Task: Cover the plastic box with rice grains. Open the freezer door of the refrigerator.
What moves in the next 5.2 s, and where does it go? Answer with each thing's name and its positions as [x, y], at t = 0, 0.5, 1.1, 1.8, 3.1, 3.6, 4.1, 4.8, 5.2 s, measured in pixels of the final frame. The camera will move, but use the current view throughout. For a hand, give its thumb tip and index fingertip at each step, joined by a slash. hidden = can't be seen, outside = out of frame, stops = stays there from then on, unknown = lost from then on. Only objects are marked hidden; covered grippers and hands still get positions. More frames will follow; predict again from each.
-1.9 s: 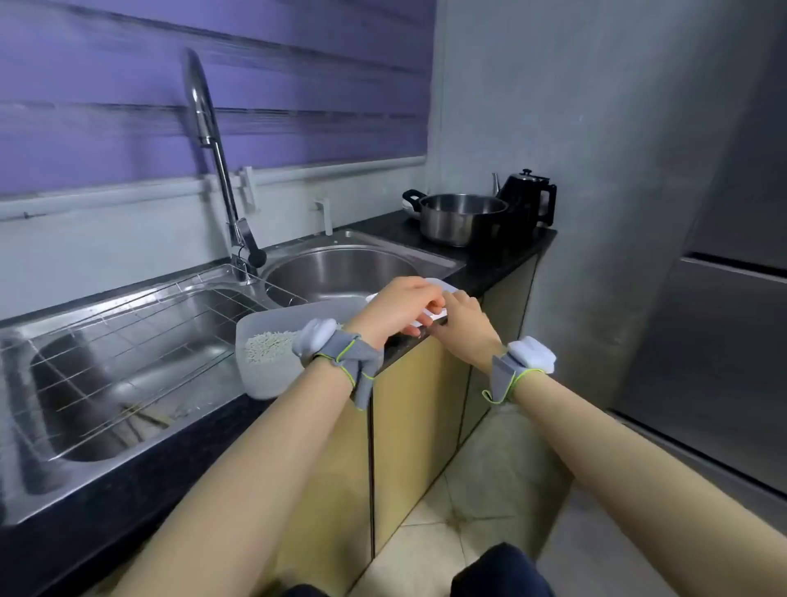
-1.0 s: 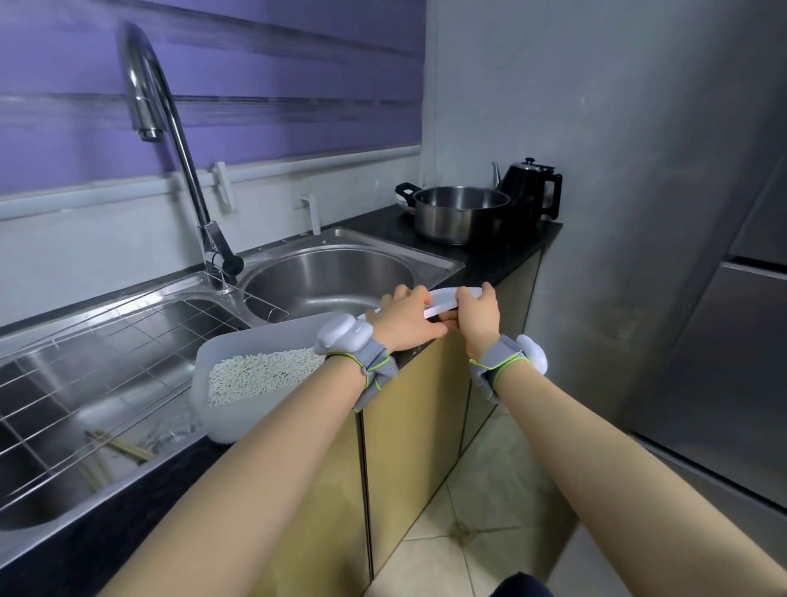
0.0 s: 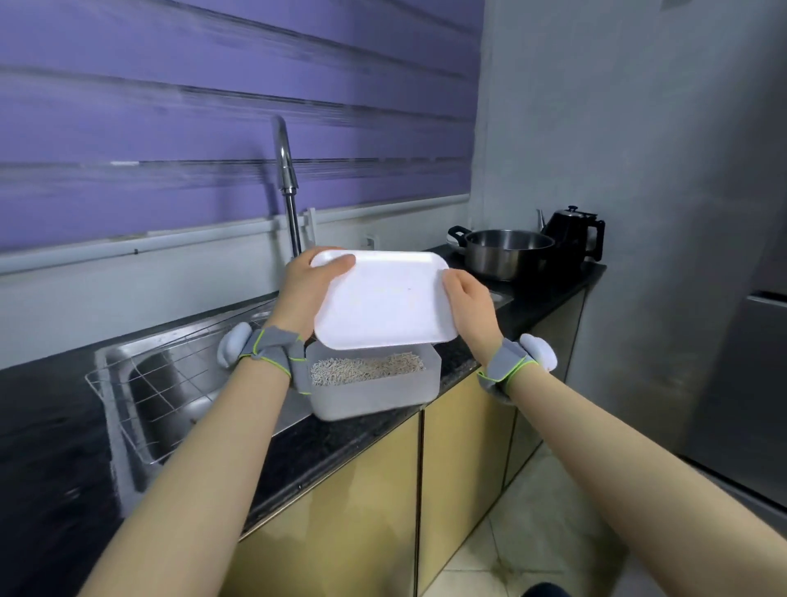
white plastic lid: [381, 298] [371, 339] [374, 351] stops
left hand: [354, 261]/[349, 252] [319, 295]/[324, 302] [333, 321]/[337, 333] [383, 331]/[366, 327] [380, 342]/[355, 332] [379, 339]/[359, 327] [449, 325]/[451, 302] [709, 331]/[698, 323] [730, 330]/[728, 326]
right hand: [448, 275]/[435, 276] [430, 327]/[425, 309] [428, 337]/[423, 320] [397, 330]/[401, 346] [396, 346]/[397, 336] [395, 337]/[397, 325] [459, 324]/[459, 299] [720, 359]/[717, 327] [744, 342]/[736, 297]

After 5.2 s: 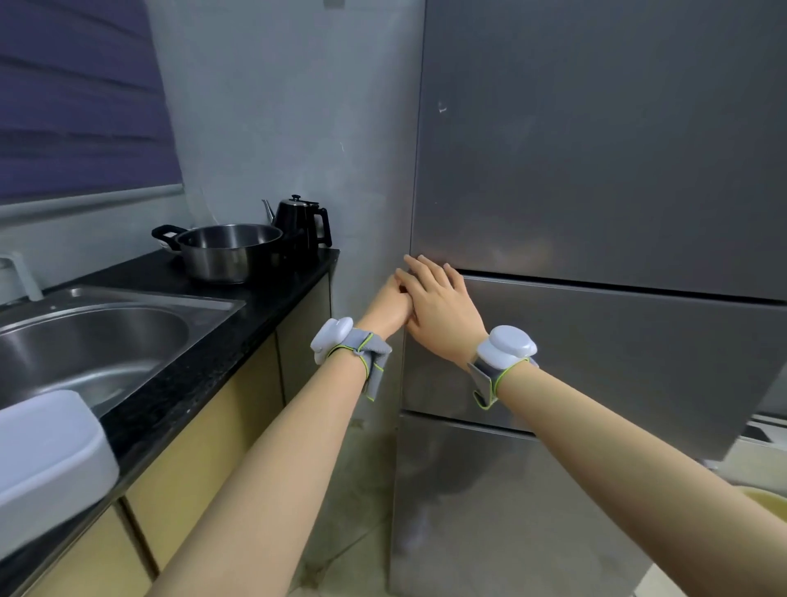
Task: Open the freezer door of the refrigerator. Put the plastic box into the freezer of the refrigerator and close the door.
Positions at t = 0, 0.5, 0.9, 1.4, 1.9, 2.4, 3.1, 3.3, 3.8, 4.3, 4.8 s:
white plastic lid: [25, 449] [25, 449] [25, 449] [25, 449] [25, 449] [25, 449] [10, 438] [73, 398] [295, 346] [445, 340] [519, 338]
translucent plastic box of rice: [39, 486] [39, 486] [39, 486] [39, 486] [39, 486] [39, 486] [26, 486] [83, 445] [298, 386] [447, 375] [522, 369]
gray freezer door: [578, 363] [582, 365] [606, 387] [678, 504] hidden hidden hidden hidden hidden outside outside
left hand: [406, 299]/[407, 294] [404, 297]/[418, 297] [384, 330]/[405, 329] [371, 373]/[404, 391] [187, 367]/[211, 350] outside outside [13, 500]/outside [280, 412]/[213, 353] [443, 389]/[391, 335] [518, 373]/[472, 331]
right hand: [410, 310]/[401, 272] [404, 316]/[404, 280] [393, 334]/[400, 310] [366, 364]/[357, 361] [184, 392]/[187, 326] outside/[45, 401] [43, 499]/[82, 424] [110, 456]/[142, 395] [335, 397]/[354, 351] [489, 388]/[504, 349] [568, 382]/[578, 345]

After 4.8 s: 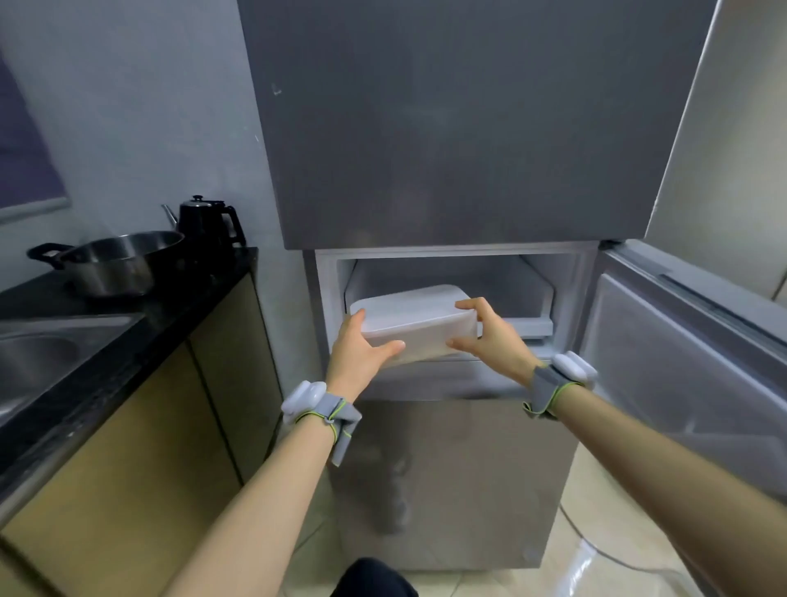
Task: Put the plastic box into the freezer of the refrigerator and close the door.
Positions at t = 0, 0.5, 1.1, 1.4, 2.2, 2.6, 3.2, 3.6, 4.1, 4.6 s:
white plastic lid: [412, 308] [437, 291] [432, 296] [432, 296] [432, 296] [432, 296] hidden hidden hidden hidden
translucent plastic box of rice: [414, 336] [440, 314] [430, 311] [430, 311] [430, 311] [430, 311] hidden hidden hidden hidden
gray freezer door: [701, 388] [701, 388] [701, 388] [701, 388] [701, 388] [781, 491] [633, 498] [504, 445] [479, 373] [461, 325]
left hand: [403, 340]/[362, 308] [425, 310]/[400, 291] [419, 324]/[412, 298] [433, 325]/[429, 294] [525, 339]/[543, 272] [586, 342]/[611, 267] [521, 323]/[522, 303] [477, 315]/[478, 286] [392, 330]/[413, 285] [358, 344]/[361, 293]
right hand: [449, 341]/[457, 306] [464, 315]/[481, 291] [457, 324]/[468, 295] [451, 326]/[464, 294] [582, 329]/[599, 285] [627, 334]/[666, 302] [526, 322]/[548, 305] [450, 275]/[448, 249] [402, 310]/[413, 262] [391, 333]/[400, 291]

